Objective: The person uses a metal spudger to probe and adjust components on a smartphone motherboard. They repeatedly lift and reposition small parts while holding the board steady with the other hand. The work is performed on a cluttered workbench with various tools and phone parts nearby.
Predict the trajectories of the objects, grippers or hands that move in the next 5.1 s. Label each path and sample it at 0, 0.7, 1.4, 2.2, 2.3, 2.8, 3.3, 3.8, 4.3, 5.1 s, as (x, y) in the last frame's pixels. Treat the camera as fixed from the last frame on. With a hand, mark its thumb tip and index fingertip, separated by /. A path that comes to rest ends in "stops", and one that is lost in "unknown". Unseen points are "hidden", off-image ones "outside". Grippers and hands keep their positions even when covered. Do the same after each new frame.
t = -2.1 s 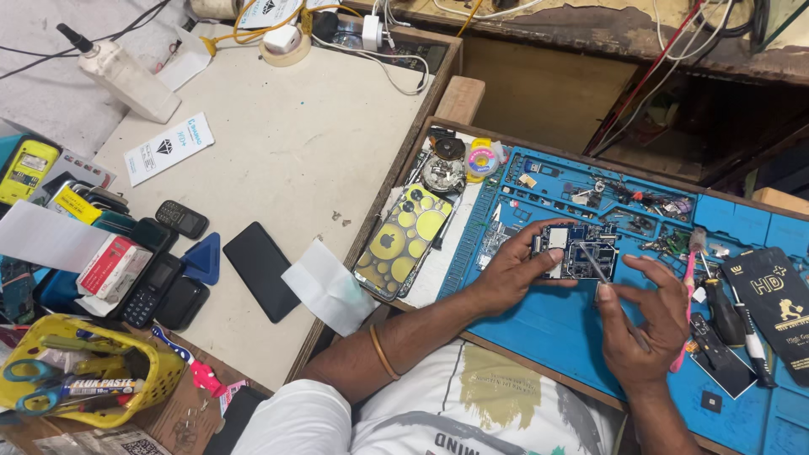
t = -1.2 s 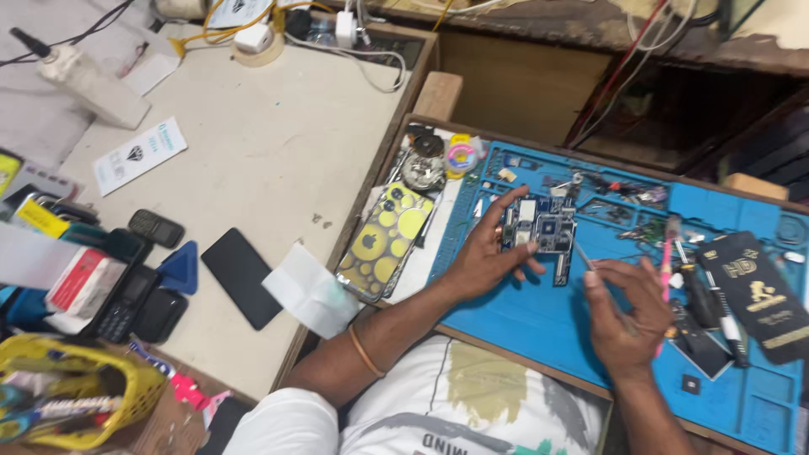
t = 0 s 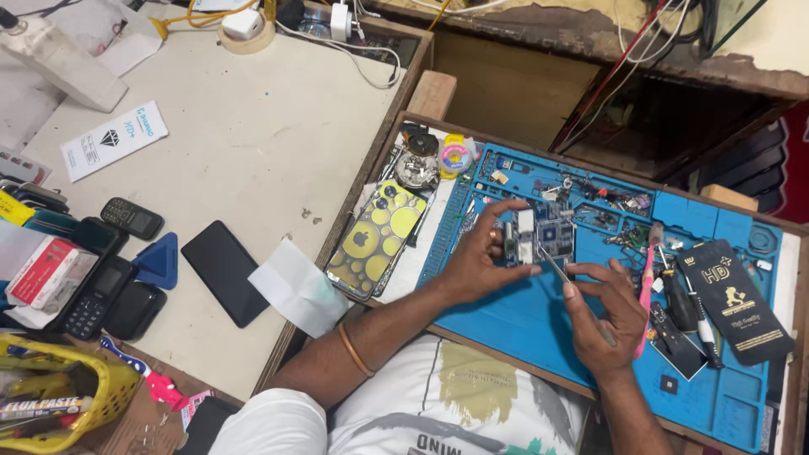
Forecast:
metal spudger: (578, 294) (578, 299) (565, 302) (586, 302) (583, 302) (595, 299) (626, 293) (601, 305) (589, 295) (582, 301)
left hand: (535, 273)/(523, 205) (534, 277)/(525, 207) (531, 260)/(515, 196) (540, 281)/(533, 213) (538, 277)/(527, 211) (532, 260)/(511, 193) stops
right hand: (569, 288)/(570, 288) (563, 293)/(570, 288) (554, 295)/(560, 294) (575, 291)/(580, 293) (572, 292)/(576, 293) (581, 287)/(587, 288) (616, 278)/(616, 282) (586, 287)/(589, 290) (577, 289)/(582, 287) (568, 293)/(573, 290)

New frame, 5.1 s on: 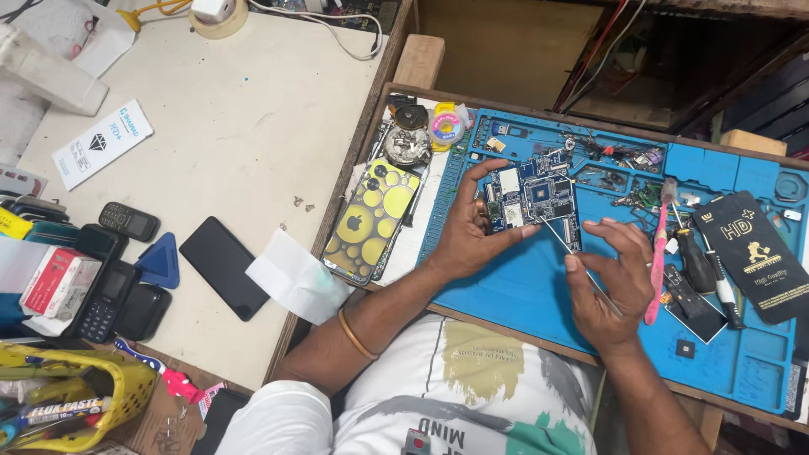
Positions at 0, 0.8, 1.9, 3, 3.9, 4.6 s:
blue smartphone motherboard: (531, 195) (541, 208) stops
metal spudger: (583, 268) (594, 260) (587, 265) (601, 255) (602, 253) (605, 244)
left hand: (529, 231)/(505, 163) (533, 246)/(520, 175) (531, 243)/(516, 174) stops
right hand: (567, 260)/(572, 257) (579, 252)/(586, 252) (574, 251)/(575, 245) (593, 247)/(591, 255) (593, 240)/(589, 248) (602, 231)/(597, 242)

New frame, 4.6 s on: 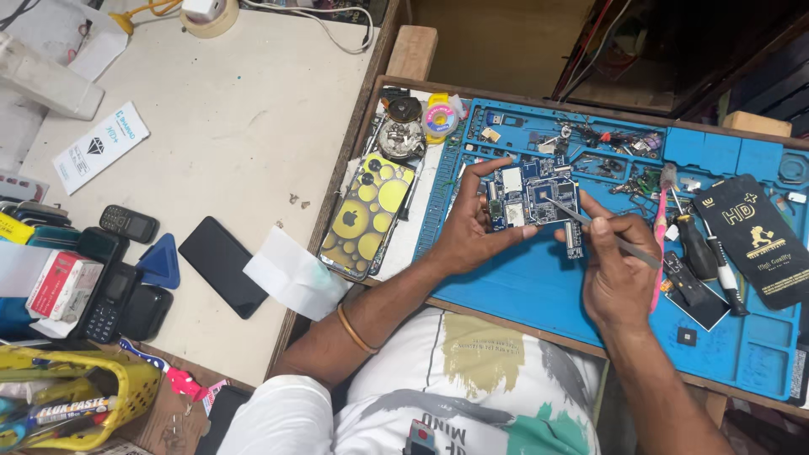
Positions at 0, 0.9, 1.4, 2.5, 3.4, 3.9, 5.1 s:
blue smartphone motherboard: (533, 195) (535, 199) (533, 198) (545, 210) (543, 206) (521, 172) (536, 180)
metal spudger: (604, 233) (605, 237) (602, 234) (636, 233) (637, 236) (617, 241) (608, 239)
left hand: (530, 232)/(509, 163) (531, 235)/(509, 166) (530, 234)/(507, 166) (535, 243)/(532, 177) (529, 232)/(533, 180) (518, 208)/(487, 135) (519, 212)/(506, 142)
right hand: (601, 219)/(596, 231) (597, 226)/(594, 234) (594, 228)/(593, 235) (632, 220)/(625, 226) (630, 222)/(628, 235) (605, 225)/(600, 238) (601, 228)/(589, 229)

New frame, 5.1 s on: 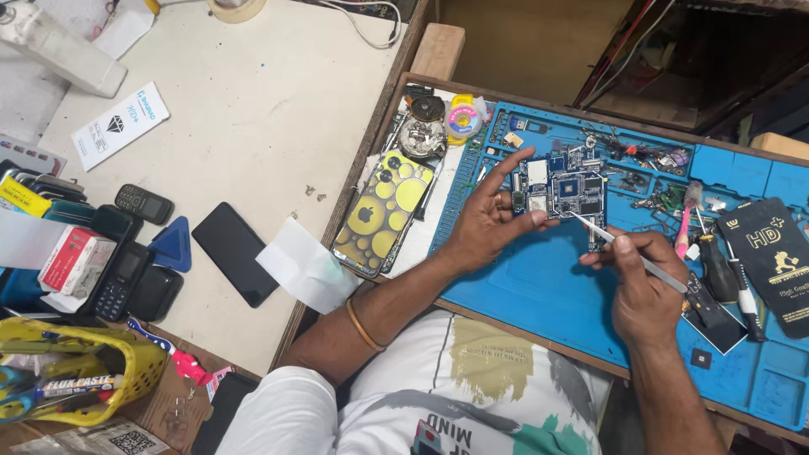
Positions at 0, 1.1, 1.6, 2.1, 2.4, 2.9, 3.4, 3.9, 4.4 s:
blue smartphone motherboard: (560, 187) (550, 192) (548, 191) (546, 192) stops
metal spudger: (628, 252) (614, 251) (612, 251) stops
left hand: (541, 218)/(532, 147) (510, 194)/(519, 161) stops
right hand: (623, 239)/(609, 240) (603, 244)/(597, 241) (603, 244)/(597, 241) (601, 244)/(594, 241) (599, 242)/(594, 240) (598, 242)/(593, 241) (596, 243)/(591, 240) stops

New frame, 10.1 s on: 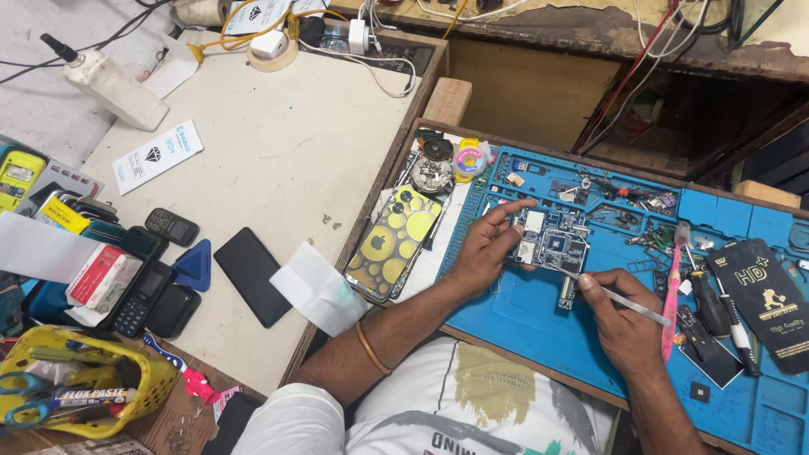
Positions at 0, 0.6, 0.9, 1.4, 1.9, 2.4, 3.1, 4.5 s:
blue smartphone motherboard: (551, 241) (553, 245) (554, 245) (557, 245) (561, 252) (548, 273) (550, 281) (513, 284)
left hand: (521, 228)/(535, 202) (526, 230)/(539, 205) (525, 231)/(538, 204) (533, 239)/(538, 203) (547, 254)/(542, 208) (547, 254)/(545, 219) (560, 307)/(564, 267) (452, 283)/(466, 249)
right hand: (585, 283)/(582, 287) (582, 285)/(579, 289) (583, 282)/(581, 289) (582, 283)/(580, 289) (586, 282)/(584, 290) (565, 291)/(571, 300) (580, 291)/(582, 306) (589, 285)/(588, 293)

